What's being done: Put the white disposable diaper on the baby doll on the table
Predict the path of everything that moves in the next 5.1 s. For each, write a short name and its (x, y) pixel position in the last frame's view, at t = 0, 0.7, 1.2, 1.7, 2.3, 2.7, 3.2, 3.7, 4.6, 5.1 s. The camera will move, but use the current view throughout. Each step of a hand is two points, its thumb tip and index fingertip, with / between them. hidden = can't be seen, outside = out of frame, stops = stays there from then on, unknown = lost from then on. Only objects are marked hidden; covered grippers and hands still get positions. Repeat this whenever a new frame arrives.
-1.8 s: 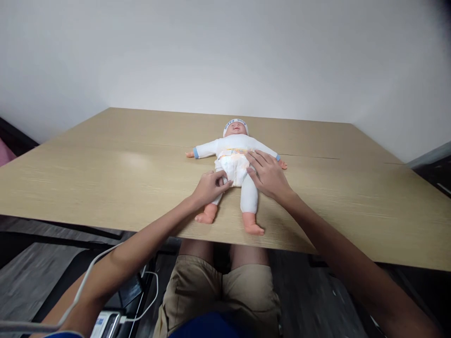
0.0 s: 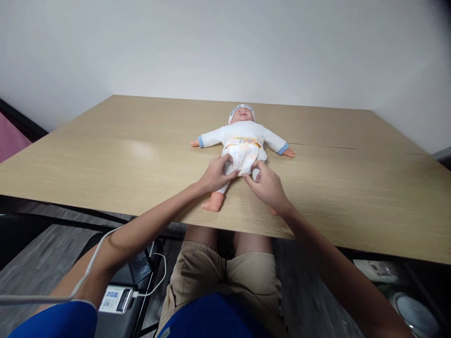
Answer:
baby doll in white outfit: (243, 143) (243, 143) (243, 143) (243, 143) (243, 143) (243, 143) (243, 143) (243, 143) (246, 152) (260, 320)
white disposable diaper: (244, 156) (243, 158) (243, 158) (243, 159) (244, 158) (243, 159) (243, 158) (243, 159) (248, 166) outside
left hand: (238, 172)/(233, 166) (239, 173)/(233, 172) (241, 174)/(231, 174) (241, 175)/(235, 169) (241, 171)/(232, 173) (243, 176)/(232, 173) (241, 174)/(233, 173) (224, 163)/(223, 159) (222, 144)/(213, 141) outside/(220, 302)
right hand: (244, 175)/(250, 171) (250, 170)/(255, 171) (246, 172)/(252, 177) (248, 172)/(254, 176) (246, 171)/(254, 177) (247, 171)/(252, 175) (245, 172)/(249, 175) (260, 176)/(258, 173) (269, 143)/(270, 144) (300, 278)/(283, 247)

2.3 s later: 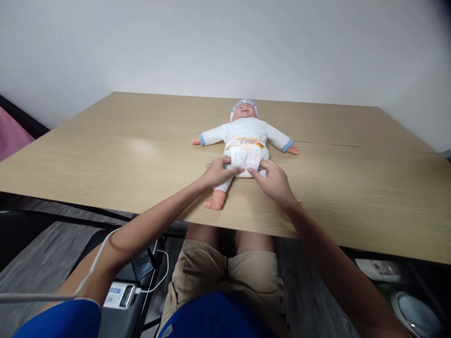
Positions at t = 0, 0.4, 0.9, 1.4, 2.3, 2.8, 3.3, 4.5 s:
baby doll in white outfit: (245, 141) (245, 141) (245, 141) (245, 141) (249, 149) (264, 321) (244, 298) (244, 317)
white disposable diaper: (247, 156) (246, 157) (246, 156) (246, 156) (250, 164) outside (267, 322) outside
left hand: (244, 169)/(235, 171) (245, 174)/(234, 171) (244, 172)/(236, 171) (227, 161)/(225, 157) (224, 141)/(215, 138) outside/(223, 301) (186, 326)/(201, 280) outside
right hand: (249, 169)/(257, 175) (250, 169)/(255, 174) (248, 170)/(251, 173) (263, 174)/(261, 171) (272, 141)/(273, 141) (304, 278)/(287, 247) (261, 260)/(252, 242) (260, 298)/(249, 273)

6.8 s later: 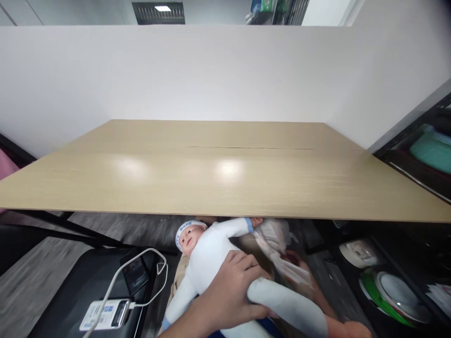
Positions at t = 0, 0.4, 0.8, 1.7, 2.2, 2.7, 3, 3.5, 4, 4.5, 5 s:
baby doll in white outfit: (225, 272) (222, 271) (220, 267) (222, 279) (221, 282) (212, 283) (226, 291) (251, 238) (245, 218) (239, 193) (236, 171)
white disposable diaper: (282, 253) (253, 243) (248, 248) (257, 258) (263, 266) stops
left hand: (280, 320)/(274, 284) (272, 315)/(266, 289) (268, 287)/(263, 289) (279, 335)/(264, 295) outside/(267, 297) (273, 329)/(268, 301) (208, 337)/(215, 335) (204, 219)/(208, 194) (204, 202)/(207, 186) (205, 183)/(197, 178) (207, 163)/(199, 158)
right hand: (283, 255)/(281, 256) (255, 243)/(268, 230) (246, 234)/(245, 223) unknown

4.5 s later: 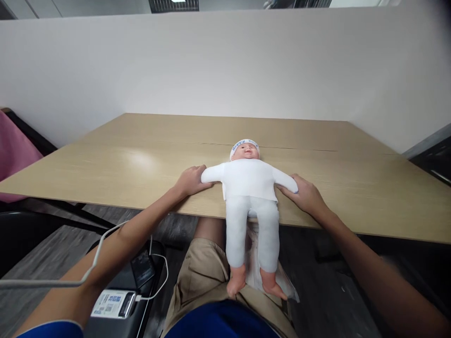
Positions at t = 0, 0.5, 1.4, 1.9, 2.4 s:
baby doll in white outfit: (251, 195) (248, 171) (244, 145) stops
left hand: (215, 182)/(206, 176) (217, 161)/(209, 155) (217, 138)/(211, 133) (203, 133)/(203, 137) (203, 134)/(204, 138)
right hand: (279, 186)/(285, 184) (274, 165)/(275, 158) (269, 141)/(273, 136) (282, 141)/(280, 140) (282, 142)/(280, 141)

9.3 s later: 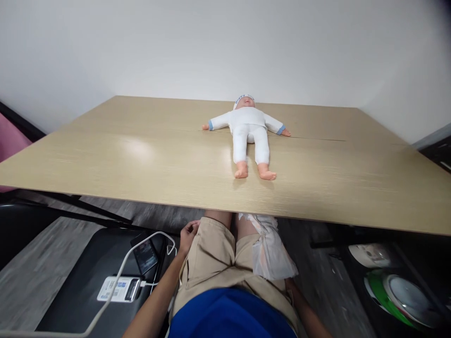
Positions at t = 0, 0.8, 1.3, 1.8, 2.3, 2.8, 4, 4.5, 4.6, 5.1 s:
baby doll in white outfit: (248, 128) (248, 128) (248, 128) (248, 128) (248, 128) (248, 128) (247, 109) (254, 104) (252, 107) (248, 117)
white disposable diaper: (269, 248) (269, 248) (267, 252) (272, 249) (257, 241) (251, 213) (253, 208) (243, 157) (243, 154) (245, 153)
left hand: (198, 220)/(198, 223) (221, 230)/(222, 219) (263, 236)/(256, 244) (281, 287)/(269, 248) (259, 226)/(252, 213) (241, 213)/(239, 216) (262, 128)/(272, 121) (262, 94)/(266, 82) (261, 93)/(265, 81) (258, 123)/(264, 110)

